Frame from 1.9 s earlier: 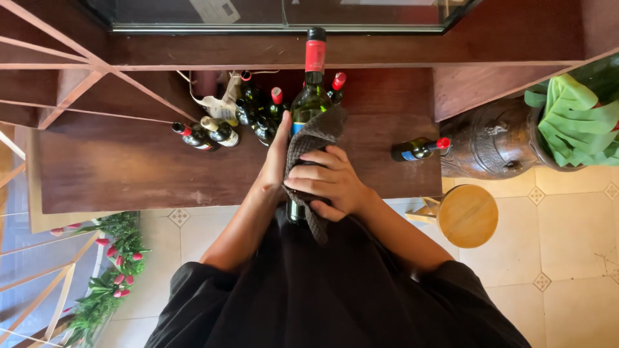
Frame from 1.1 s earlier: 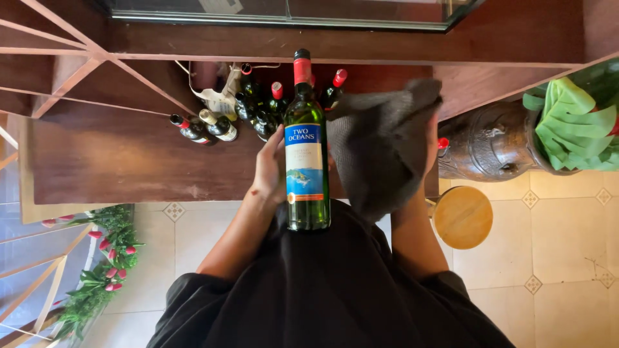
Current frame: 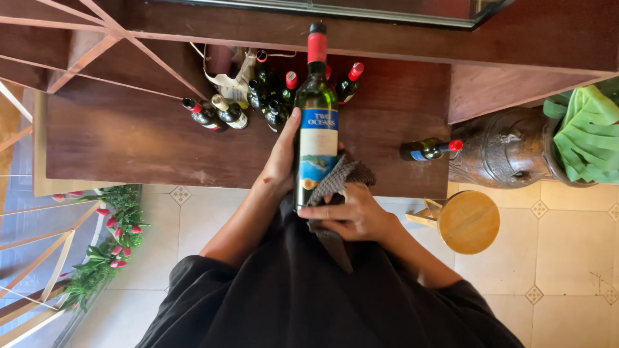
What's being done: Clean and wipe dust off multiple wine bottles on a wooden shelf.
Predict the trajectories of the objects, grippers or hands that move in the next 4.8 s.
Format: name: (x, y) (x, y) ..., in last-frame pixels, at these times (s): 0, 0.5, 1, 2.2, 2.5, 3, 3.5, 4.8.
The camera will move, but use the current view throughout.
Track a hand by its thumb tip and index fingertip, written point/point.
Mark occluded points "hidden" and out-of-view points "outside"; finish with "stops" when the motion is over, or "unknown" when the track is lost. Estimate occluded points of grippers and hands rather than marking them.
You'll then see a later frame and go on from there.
green wine bottle with blue Two Oceans label: (317, 130) (330, 134) (317, 133) (304, 132) (302, 117) (328, 140) (318, 133) (316, 141)
dark gray cleaning cloth: (337, 193) (351, 156) (332, 157) (320, 136) (320, 174) (332, 160) (325, 158) (347, 161)
left hand: (294, 108)/(333, 125) (309, 123)/(333, 110) (295, 123)/(324, 123) (279, 124)/(317, 128) (272, 111)/(316, 121) (306, 134)/(332, 127) (293, 128)/(323, 126) (305, 150)/(320, 124)
right hand: (314, 225)/(301, 216) (327, 164)/(324, 147) (308, 174)/(312, 165) (301, 158)/(308, 155) (304, 212)/(306, 207) (323, 154)/(334, 151) (320, 151)/(330, 153) (350, 140)/(355, 143)

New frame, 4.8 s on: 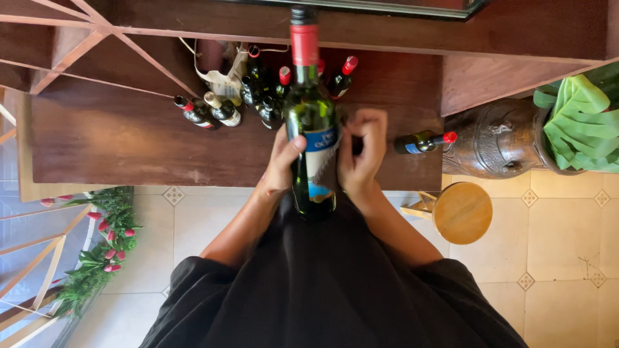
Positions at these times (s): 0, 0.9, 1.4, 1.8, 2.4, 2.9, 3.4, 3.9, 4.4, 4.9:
green wine bottle with blue Two Oceans label: (311, 130) (330, 133) (320, 138) (315, 121) (327, 150) (313, 133) (321, 137) (330, 146) (325, 161) (349, 140)
dark gray cleaning cloth: (343, 150) (331, 155) (332, 159) (315, 183) (350, 121) (328, 156) (401, 127) (372, 134) (351, 138) (361, 116)
left hand: (301, 139)/(315, 114) (310, 140)/(332, 114) (299, 149)/(322, 116) (283, 126)/(314, 105) (328, 151)/(325, 115) (304, 139)/(310, 109) (307, 149)/(318, 115) (326, 157)/(325, 117) (319, 148)/(336, 148) (342, 181)/(331, 131)
right hand: (346, 128)/(351, 131) (336, 128)/(349, 131) (356, 115)/(356, 125) (307, 169)/(319, 170) (360, 82)/(372, 82) (328, 140)/(338, 144) (447, 130)/(432, 105) (374, 119)/(366, 110) (371, 138)/(359, 126) (381, 116)/(375, 106)

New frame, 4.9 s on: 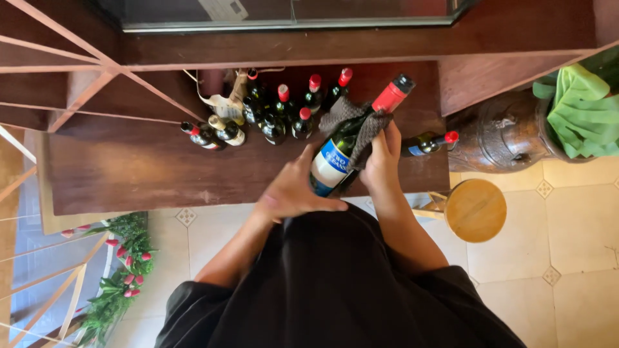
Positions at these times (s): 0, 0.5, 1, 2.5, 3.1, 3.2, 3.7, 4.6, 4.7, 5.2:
green wine bottle with blue Two Oceans label: (346, 150) (341, 168) (337, 147) (334, 149) (339, 171) (338, 185) (336, 154) (321, 155) (316, 149) (293, 132)
dark gray cleaning cloth: (356, 126) (358, 146) (348, 120) (351, 128) (374, 144) (367, 162) (366, 118) (333, 142) (333, 149) (312, 187)
left hand: (342, 189)/(328, 142) (328, 220)/(341, 194) (338, 187)/(315, 147) (328, 186)/(314, 141) (321, 208)/(326, 170) (312, 220)/(317, 195) (333, 189)/(315, 149) (320, 209)/(329, 181) (326, 197)/(329, 168) (263, 140)/(309, 138)
right hand: (374, 124)/(368, 115) (385, 144)/(373, 119) (351, 113)/(348, 109) (359, 124)/(353, 118) (385, 135)/(384, 123) (408, 141)/(386, 135) (377, 103)/(376, 97) (352, 143)/(341, 136) (347, 143)/(327, 138) (330, 211)/(301, 198)

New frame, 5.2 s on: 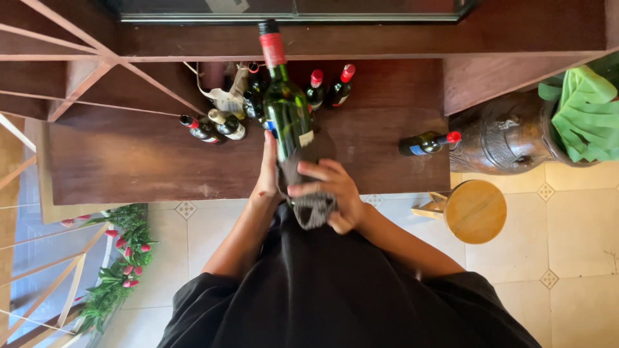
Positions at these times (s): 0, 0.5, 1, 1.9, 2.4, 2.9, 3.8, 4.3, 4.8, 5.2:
green wine bottle with blue Two Oceans label: (291, 126) (310, 143) (296, 125) (279, 124) (312, 138) (331, 128) (309, 128) (319, 133) (305, 123) (315, 129)
dark gray cleaning cloth: (309, 182) (314, 145) (299, 171) (305, 170) (325, 169) (344, 142) (316, 182) (324, 178) (319, 182) (320, 158)
left hand: (261, 133)/(307, 132) (288, 145)/(323, 144) (270, 133)/(306, 134) (255, 135)/(299, 131) (282, 143)/(315, 142) (325, 151)/(325, 134) (281, 136)/(321, 139) (311, 158)/(317, 134) (292, 144)/(305, 123) (308, 153)/(311, 126)
right hand: (327, 206)/(299, 192) (311, 174)/(298, 136) (305, 204)/(293, 188) (310, 196)/(291, 169) (323, 152)/(324, 118) (353, 121)/(348, 106) (323, 206)/(303, 171) (331, 137)/(344, 86) (316, 177)/(335, 129) (315, 147)/(331, 93)

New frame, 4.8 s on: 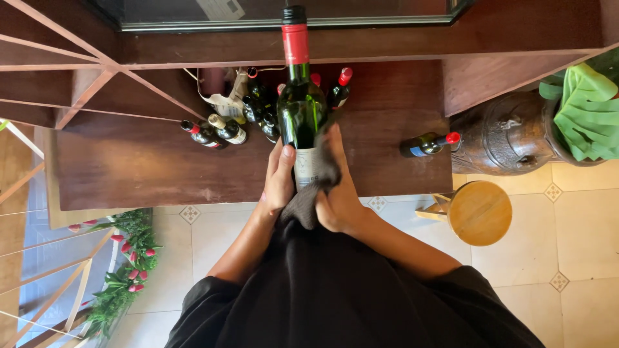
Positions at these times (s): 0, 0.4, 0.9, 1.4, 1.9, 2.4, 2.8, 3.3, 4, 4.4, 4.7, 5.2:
green wine bottle with blue Two Oceans label: (304, 126) (314, 131) (307, 129) (317, 124) (317, 136) (277, 125) (270, 125) (253, 127) (265, 122) (311, 138) (304, 138) (303, 123)
dark gray cleaning cloth: (316, 184) (316, 160) (319, 179) (309, 160) (322, 178) (315, 175) (311, 197) (320, 176) (294, 176) (323, 167) (328, 184) (298, 179)
left hand: (290, 146)/(304, 126) (306, 155)/(310, 128) (291, 157)/(307, 130) (305, 151)/(309, 125) (309, 164)/(310, 130) (309, 158)/(281, 124) (295, 165)/(276, 130) (293, 148)/(261, 125) (250, 144)/(280, 129) (300, 158)/(311, 132) (291, 159)/(303, 132) (289, 148)/(295, 129)
right hand: (313, 179)/(332, 131) (311, 149)/(327, 96) (323, 161)/(312, 133) (306, 179)/(299, 131) (321, 149)/(343, 95) (314, 174)/(302, 154) (315, 183)/(302, 157) (311, 180)/(316, 139) (308, 214)/(284, 175) (324, 150)/(335, 96) (337, 145)/(319, 134) (301, 211)/(291, 168)

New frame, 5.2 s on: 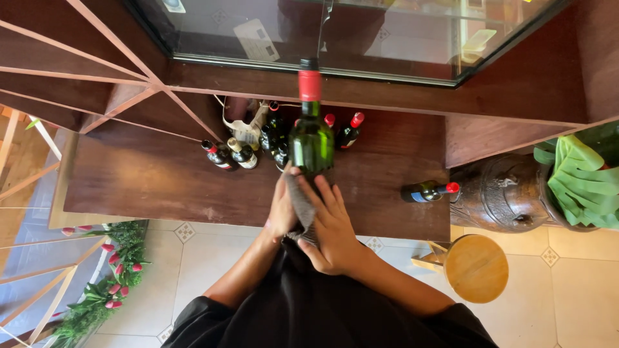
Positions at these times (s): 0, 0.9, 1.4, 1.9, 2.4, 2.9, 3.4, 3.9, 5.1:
green wine bottle with blue Two Oceans label: (311, 157) (313, 164) (322, 159) (323, 164) (312, 154) (322, 161) (311, 159) (319, 155) (306, 163)
dark gray cleaning cloth: (302, 208) (326, 206) (315, 203) (333, 210) (328, 213) (314, 190) (320, 201) (307, 206) (322, 228)
left hand: (296, 177)/(303, 161) (302, 183)/(306, 157) (308, 171)/(318, 157) (310, 184)/(319, 164) (298, 167)/(309, 147) (318, 188)/(321, 168) (305, 179)/(303, 155) (305, 169)/(316, 154) (312, 189)/(297, 162)
right hand: (300, 239)/(297, 196) (340, 184)/(322, 168) (313, 222)/(322, 173) (348, 178)/(333, 160) (323, 221)/(340, 182) (332, 197)/(335, 144) (338, 188)/(338, 148) (312, 220)/(321, 177) (334, 186)/(315, 170)

